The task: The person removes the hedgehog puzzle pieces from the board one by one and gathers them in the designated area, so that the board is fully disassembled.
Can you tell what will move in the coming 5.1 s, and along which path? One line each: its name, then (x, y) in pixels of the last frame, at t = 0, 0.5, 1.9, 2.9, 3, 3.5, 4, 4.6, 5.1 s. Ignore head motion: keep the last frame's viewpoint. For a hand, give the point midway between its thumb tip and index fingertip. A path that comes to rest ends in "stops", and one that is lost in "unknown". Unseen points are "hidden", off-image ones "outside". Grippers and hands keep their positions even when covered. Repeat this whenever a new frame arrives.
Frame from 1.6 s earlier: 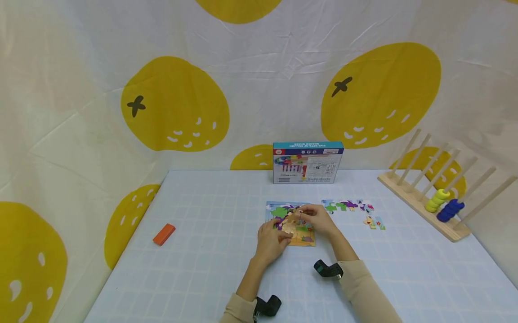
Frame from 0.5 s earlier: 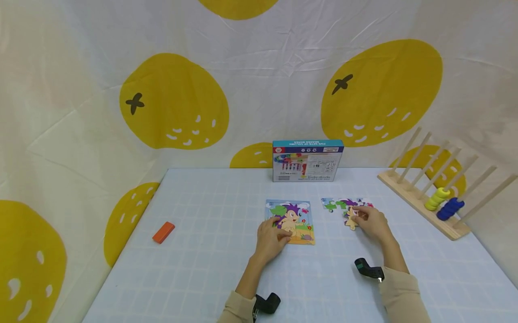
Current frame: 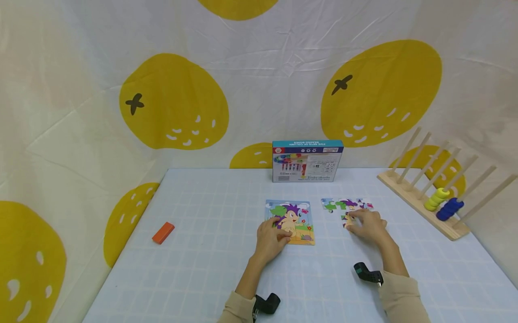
right hand: (349, 222) (352, 223) (354, 223) (354, 223) (353, 223) (353, 222) (353, 221) (321, 213) (285, 220)

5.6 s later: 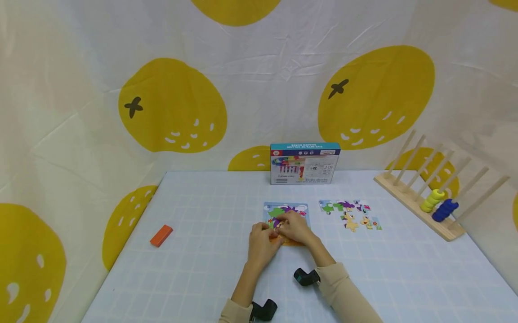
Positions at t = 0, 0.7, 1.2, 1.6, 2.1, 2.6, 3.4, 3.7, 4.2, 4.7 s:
purple spikes and flower puzzle piece: (273, 223) (273, 223) (274, 223) (277, 220) (324, 214) (338, 223) (335, 225) (334, 225) stops
right hand: (275, 227) (276, 225) (277, 223) (286, 214) (328, 210) (343, 221) (337, 227) (333, 225) stops

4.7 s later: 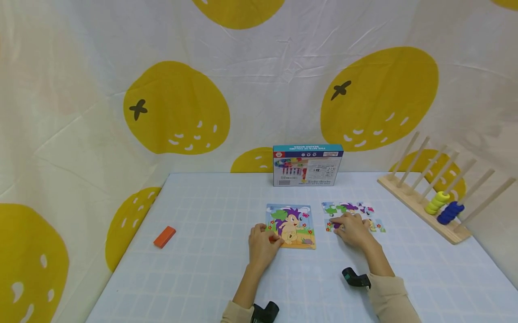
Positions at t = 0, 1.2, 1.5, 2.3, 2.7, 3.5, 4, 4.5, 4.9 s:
right hand: (333, 228) (332, 225) (332, 224) (332, 224) (316, 225) (301, 237) stops

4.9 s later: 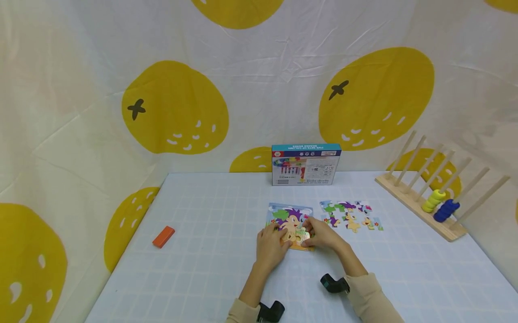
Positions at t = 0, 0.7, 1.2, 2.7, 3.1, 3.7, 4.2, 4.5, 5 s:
corner puzzle piece with gray rock: (303, 236) (316, 229) (368, 233) (386, 241) stops
right hand: (302, 238) (318, 226) (373, 230) (382, 241) (381, 240) (385, 240) (386, 240) (387, 241) (383, 235)

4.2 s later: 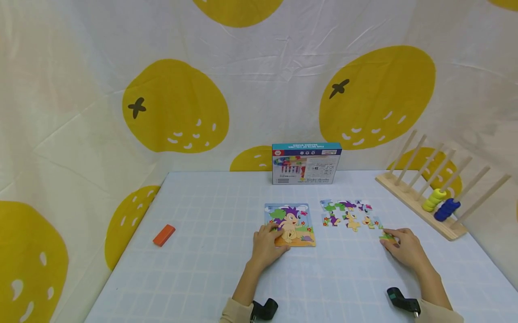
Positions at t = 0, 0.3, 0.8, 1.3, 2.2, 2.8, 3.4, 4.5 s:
hedgehog belly and feet puzzle piece: (291, 238) (291, 238) (291, 238) (291, 238) (291, 238) (288, 235) (290, 230) (363, 237)
right hand: (386, 239) (387, 240) (383, 234) (326, 223) (291, 234) (291, 237) (293, 229) (370, 235)

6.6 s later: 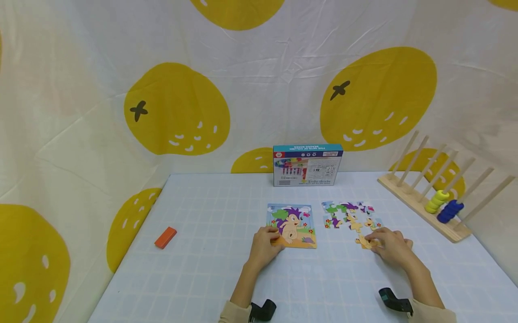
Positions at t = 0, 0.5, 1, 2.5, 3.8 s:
left hand: (282, 241) (283, 242) (282, 242) (279, 242) (270, 240)
right hand: (371, 248) (368, 246) (369, 247) (290, 228) (278, 239)

